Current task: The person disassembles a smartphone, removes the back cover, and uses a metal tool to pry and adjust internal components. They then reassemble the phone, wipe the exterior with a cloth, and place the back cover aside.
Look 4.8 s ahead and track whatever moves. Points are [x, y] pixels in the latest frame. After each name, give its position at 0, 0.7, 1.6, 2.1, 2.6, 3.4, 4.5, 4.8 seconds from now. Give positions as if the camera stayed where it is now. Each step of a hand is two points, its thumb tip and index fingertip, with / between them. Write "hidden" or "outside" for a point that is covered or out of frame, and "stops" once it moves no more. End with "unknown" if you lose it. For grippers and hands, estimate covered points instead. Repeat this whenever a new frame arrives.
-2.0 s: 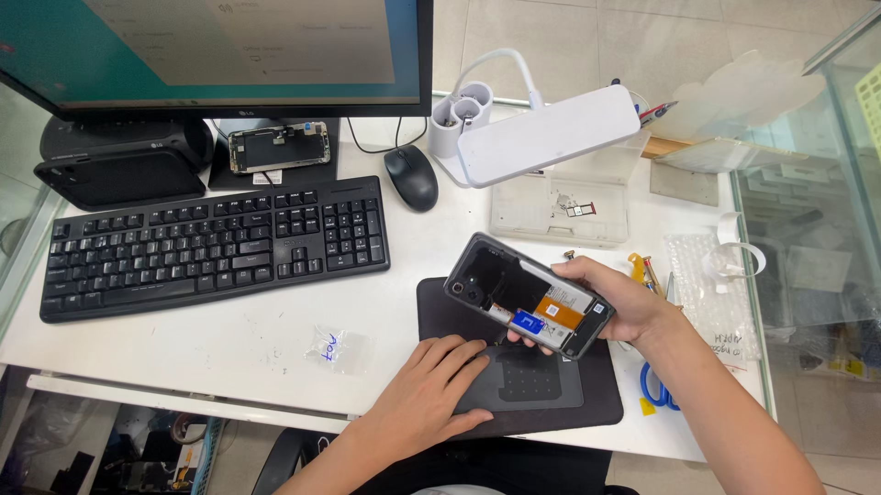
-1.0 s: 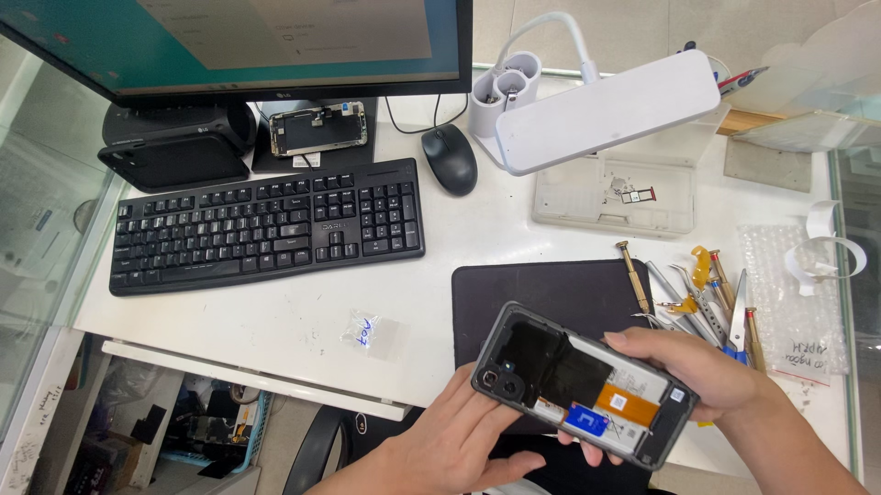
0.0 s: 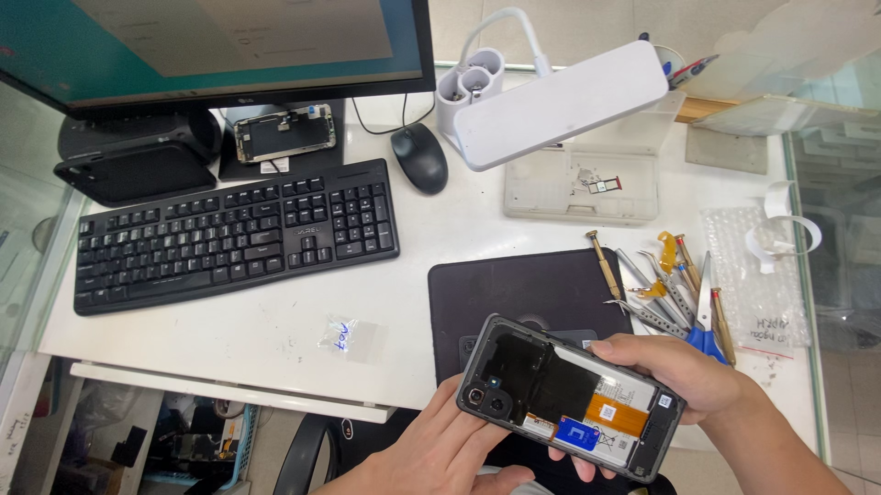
black smartphone with exposed battery: [570, 397] [565, 388] [556, 386] [526, 338] [525, 315] [536, 331] [528, 382] [525, 388]
dark grey phone back cover: [533, 357] hidden hidden [548, 362] [497, 403] [360, 225] [326, 232] [326, 232]
silver precision knife: [651, 290] [651, 290] [651, 290] [651, 290] [651, 290] hidden [655, 373] [590, 369]
left hand: [529, 480]/[519, 407] [523, 464]/[508, 390] [517, 456]/[507, 385] [510, 445]/[481, 335] [453, 445]/[468, 379] [377, 313]/[374, 250] [539, 415]/[519, 340] [524, 409]/[523, 348]
right hand: [594, 341]/[547, 406] [607, 312]/[546, 381] [623, 302]/[543, 367] [561, 317]/[513, 349] [532, 308]/[519, 287] [691, 384]/[695, 362] [630, 359]/[634, 353] [571, 368]/[567, 338]

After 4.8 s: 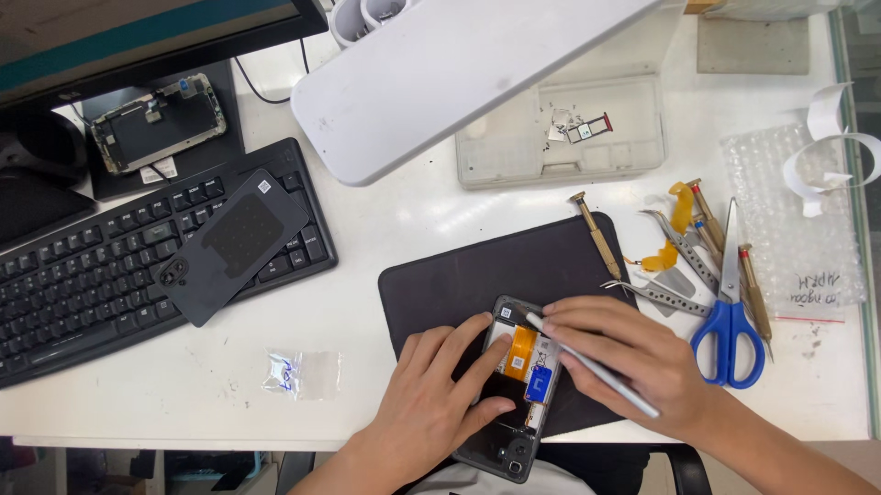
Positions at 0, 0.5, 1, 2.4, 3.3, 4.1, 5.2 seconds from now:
black smartphone with exposed battery: [509, 389] [508, 393] [506, 395] [507, 399] [506, 399] [501, 397] [501, 358]
silver precision knife: [585, 359] [595, 355] [594, 356] [600, 348] [605, 354] [662, 393] [661, 448]
left hand: [511, 410]/[503, 341] [503, 410]/[503, 348] [503, 413]/[504, 353] [499, 413]/[503, 356] [495, 355]/[493, 322] [460, 282]/[440, 285] [491, 419]/[515, 319]
right hand: [562, 364]/[552, 333] [570, 361]/[554, 334] [566, 361]/[553, 335] [573, 354]/[555, 328] [578, 352]/[559, 326] [633, 377]/[632, 354] [632, 432]/[628, 401]

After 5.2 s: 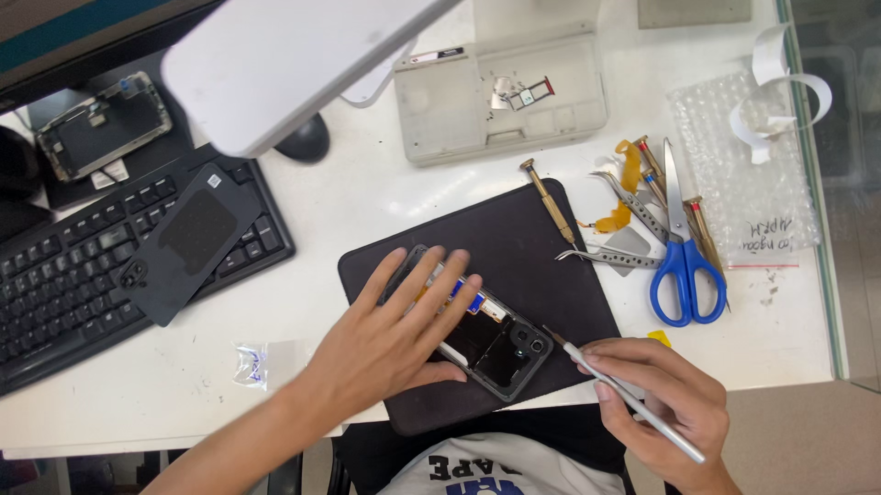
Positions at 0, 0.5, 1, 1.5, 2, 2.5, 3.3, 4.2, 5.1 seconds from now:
black smartphone with exposed battery: [464, 323] [471, 349] [469, 346] [470, 345] [469, 343] [470, 344] [477, 346] stops
silver precision knife: [625, 395] [616, 384] [613, 370] [594, 361] [577, 354] [530, 343] [474, 325] [479, 330] [487, 311]
left hand: [460, 383]/[471, 283] [489, 403]/[480, 323] [491, 401]/[490, 330] [489, 399]/[488, 329] [495, 401]/[491, 328] [494, 398]/[477, 335] [497, 401]/[478, 347] [493, 407]/[479, 350] [496, 408]/[481, 347]
right hand: [598, 383]/[592, 353] [584, 376]/[575, 346] [583, 365]/[571, 339] [570, 360]/[556, 332] [550, 359]/[536, 324] [504, 345]/[487, 315] [458, 333]/[435, 309] [460, 334]/[440, 309] [472, 324]/[451, 300]

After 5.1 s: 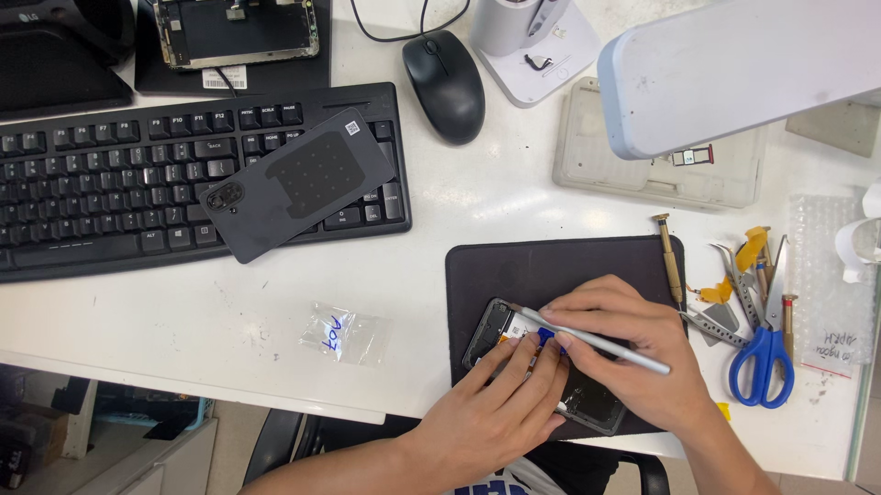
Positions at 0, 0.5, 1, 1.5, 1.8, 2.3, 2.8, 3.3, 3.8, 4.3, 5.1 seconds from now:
silver precision knife: [588, 337] [584, 344] [579, 338] [609, 369] [669, 405] [712, 427] [709, 424] [714, 427] [716, 428] [714, 430] [724, 429]
left hand: [560, 429]/[558, 367] [559, 432]/[556, 369] [557, 430]/[555, 367] [561, 429]/[559, 367] [559, 423]/[561, 361] [560, 413]/[560, 357] stops
right hand: [563, 344]/[550, 316] [557, 348]/[545, 317] [553, 345]/[539, 320] [578, 365]/[569, 332] [636, 395]/[633, 364] [681, 419]/[681, 387] [679, 417]/[678, 387] [686, 422]/[682, 389] [686, 422]/[684, 389] [683, 420]/[681, 389] [688, 420]/[688, 385]

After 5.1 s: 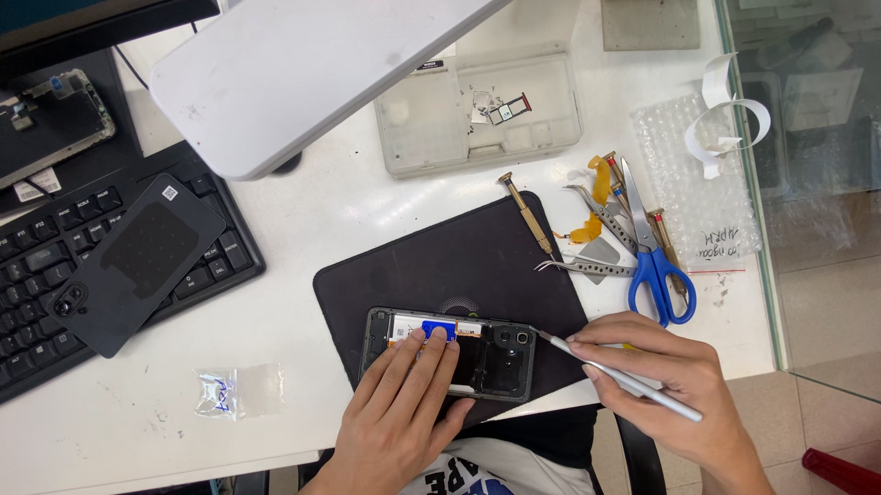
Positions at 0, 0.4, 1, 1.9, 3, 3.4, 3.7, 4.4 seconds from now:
black smartphone with exposed battery: [447, 355] [447, 353] [443, 351] [280, 432] [374, 391] [409, 370] [416, 390] [406, 366]
silver precision knife: [618, 374] [594, 365] [627, 389] [326, 247] [318, 234] stops
left hand: [469, 405]/[449, 349] [466, 403]/[449, 350] [434, 395]/[423, 314] [204, 453]/[329, 402] [294, 387]/[428, 348] [341, 350]/[457, 348] [352, 366]/[467, 369] [345, 341]/[450, 330]
right hand: [588, 374]/[572, 341] [565, 366]/[552, 338] [600, 393]/[587, 379] [345, 247]/[329, 240] [435, 335]/[411, 305] [457, 478]/[433, 477] [492, 374]/[489, 318] [456, 433]/[431, 433]

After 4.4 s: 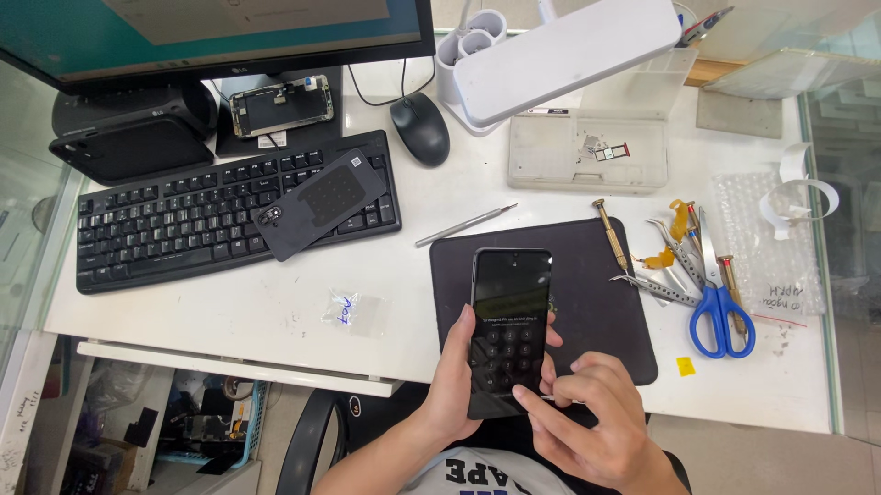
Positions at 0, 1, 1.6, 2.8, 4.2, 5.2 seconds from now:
black smartphone with exposed battery: [508, 334] [512, 340] [510, 340] [500, 342] [505, 365] [547, 357]
left hand: [467, 302]/[548, 315] [471, 315]/[543, 322] [470, 312]/[543, 321] [460, 308]/[542, 324] [466, 337]/[542, 371] [513, 386]/[506, 335]
right hand: [534, 406]/[521, 388] [535, 383]/[524, 355] [529, 409]/[514, 384] [540, 449]/[521, 426] [556, 385]/[550, 353] [590, 351]/[575, 331]

